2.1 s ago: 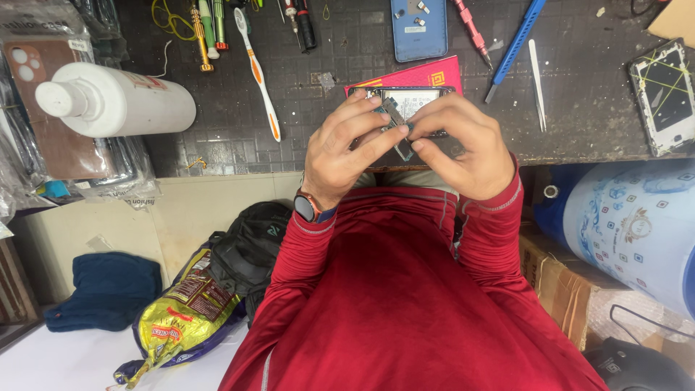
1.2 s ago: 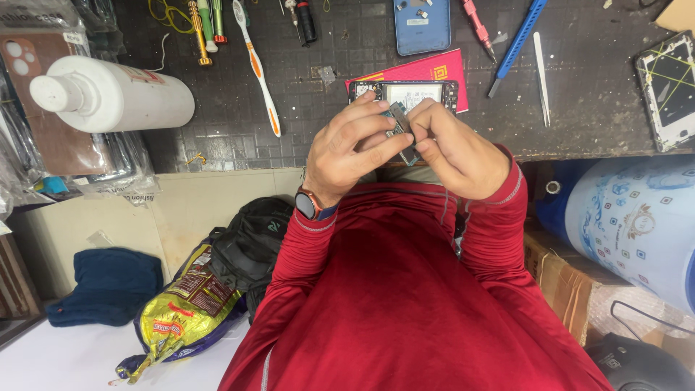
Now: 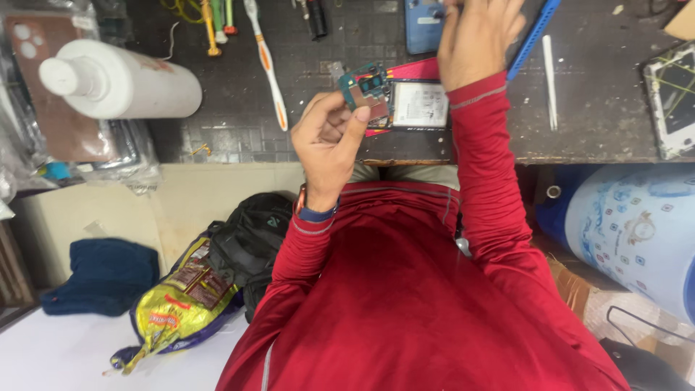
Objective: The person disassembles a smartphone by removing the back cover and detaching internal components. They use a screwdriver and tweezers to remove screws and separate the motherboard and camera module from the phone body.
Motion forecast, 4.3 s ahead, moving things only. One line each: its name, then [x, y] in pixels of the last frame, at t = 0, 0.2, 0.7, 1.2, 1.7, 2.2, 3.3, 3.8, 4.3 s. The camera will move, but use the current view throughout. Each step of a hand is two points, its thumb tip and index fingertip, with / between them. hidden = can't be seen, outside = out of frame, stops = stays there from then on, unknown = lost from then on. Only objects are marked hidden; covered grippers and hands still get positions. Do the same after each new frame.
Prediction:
teal phone motherboard: [366, 95] [363, 92] [383, 102] [419, 132] [414, 152] [413, 154] [414, 161] stops
left hand: [363, 111]/[354, 95] [361, 114]/[353, 95] [381, 122]/[377, 101] [386, 139]/[405, 125] [402, 151]/[417, 160] [404, 154]/[420, 166] [411, 165]/[421, 170] stops
right hand: [457, 11]/[459, 4] [441, 37]/[446, 20] [415, 110]/[419, 101] [425, 131]/[438, 113] [446, 166]/[446, 162] [439, 163]/[443, 157] [429, 176]/[434, 164] stops

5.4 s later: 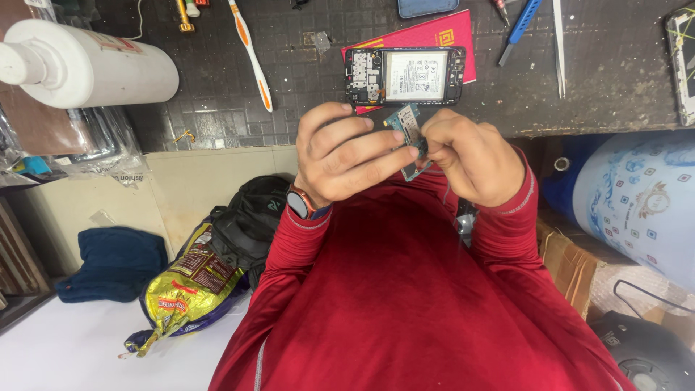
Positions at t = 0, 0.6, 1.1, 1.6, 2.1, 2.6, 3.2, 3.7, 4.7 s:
teal phone motherboard: [409, 140] [408, 136] [347, 102] [367, 90] [408, 96] [438, 121] [438, 143] [456, 134] [447, 120]
left hand: [404, 149]/[413, 151] [395, 144]/[410, 141] [345, 115]/[332, 99] [360, 105]/[352, 86] [375, 113]/[391, 88] [399, 130]/[411, 104] [399, 133]/[407, 100] [413, 139]/[408, 126] [406, 125]/[403, 115]
right hand: [428, 145]/[434, 143] [444, 144]/[449, 141] [460, 38]/[461, 39] [447, 37]/[453, 34] [439, 105]/[451, 102] [443, 125]/[464, 104] [453, 125]/[467, 140] [460, 131]/[488, 119] [462, 112]/[486, 108]

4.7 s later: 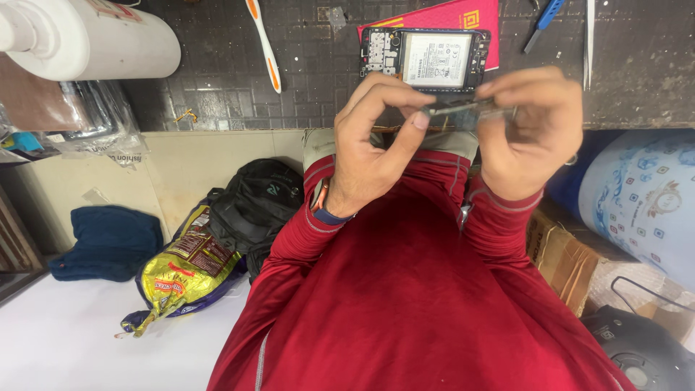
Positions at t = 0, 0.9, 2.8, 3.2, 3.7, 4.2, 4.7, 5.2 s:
teal phone motherboard: [467, 110] [503, 84] hidden hidden outside stops
opened black smartphone frame: [425, 59] [425, 59] [425, 59] [424, 60] [427, 60] [436, 64] [442, 54] [395, 57]
white Samsung battery: [437, 60] [437, 60] [437, 60] [436, 61] [440, 65] [449, 70] [455, 62] [411, 80]
left hand: [423, 114]/[421, 102] [331, 90]/[348, 88] [336, 104]/[351, 107] [342, 106]/[356, 107] [353, 111]/[362, 112] [360, 115]/[367, 117] [374, 108]/[363, 88] [406, 75]/[412, 17]
right hand: [484, 101]/[509, 99] [528, 64]/[519, 61] [452, 75]/[485, 6] [447, 98]/[469, 33] [446, 95]/[472, 36] [446, 98]/[487, 42] [442, 90]/[497, 33] [411, 130]/[457, 55]

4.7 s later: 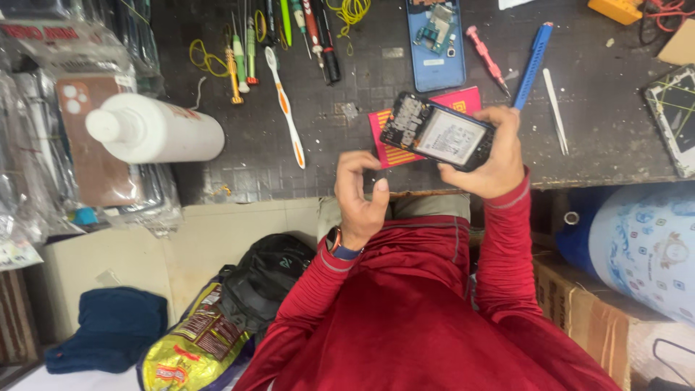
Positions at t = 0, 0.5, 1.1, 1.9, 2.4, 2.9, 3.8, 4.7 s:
opened black smartphone frame: [439, 131] [397, 129] [391, 152] [396, 160] [378, 155] [367, 152] [377, 164] [443, 184]
white Samsung battery: [451, 137] [412, 144] [407, 172] [409, 179] [393, 172] [379, 166] [387, 175] [429, 219]
left hand: [384, 178]/[373, 162] [410, 149]/[411, 106] [406, 173]/[414, 125] [407, 175]/[418, 134] [389, 169]/[397, 124] [357, 154]/[379, 117] [353, 170]/[392, 134] [414, 191]/[446, 169]
right hand: [442, 162]/[482, 115] [419, 195]/[452, 132] [451, 193]/[464, 183] [584, 154]/[581, 154] [504, 59]/[525, 77] unknown

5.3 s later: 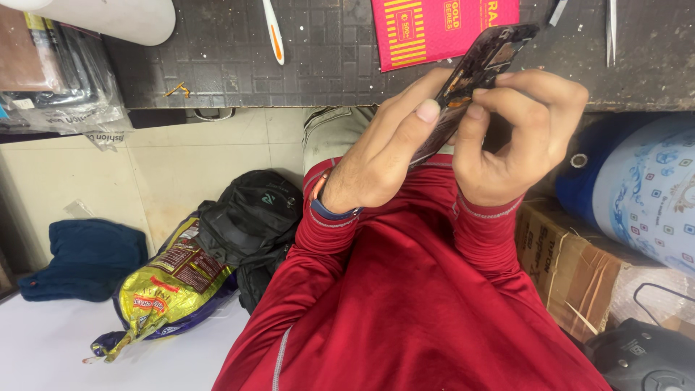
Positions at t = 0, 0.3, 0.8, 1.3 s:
left hand: [430, 104]/[466, 81] [429, 102]/[462, 81] [422, 96]/[451, 74] [433, 98]/[464, 70]
right hand: [475, 100]/[484, 93] [469, 103]/[480, 92] [449, 108]/[474, 85] [465, 126]/[490, 107]

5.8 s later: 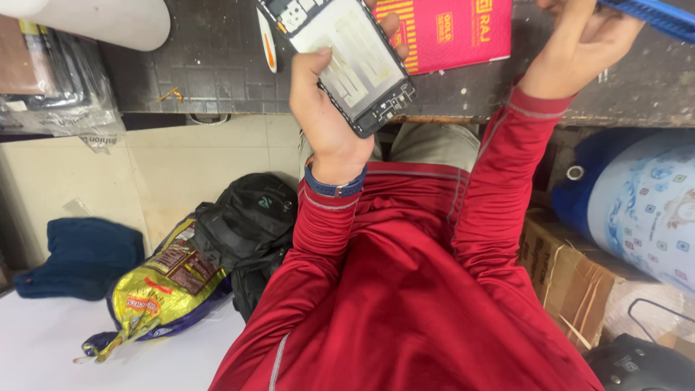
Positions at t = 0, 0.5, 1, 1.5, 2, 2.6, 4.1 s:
opened black smartphone frame: [337, 46] [360, 26] [418, 36] [413, 28] [368, 48] [354, 66] [345, 88]
blue utility knife: [652, 15] [604, 4] outside [606, 27] [542, 195] [492, 204] [524, 197]
left hand: [321, 53]/[358, 10] [343, 30]/outside [405, 48]/[447, 5] [408, 41]/outside [361, 69]/[395, 11] [351, 88]/[376, 26] [346, 123]/[375, 58]
right hand: outside outside outside [534, 4]/[565, 1] [461, 152]/[493, 150] [416, 164]/[449, 162] [441, 168]/[475, 162]

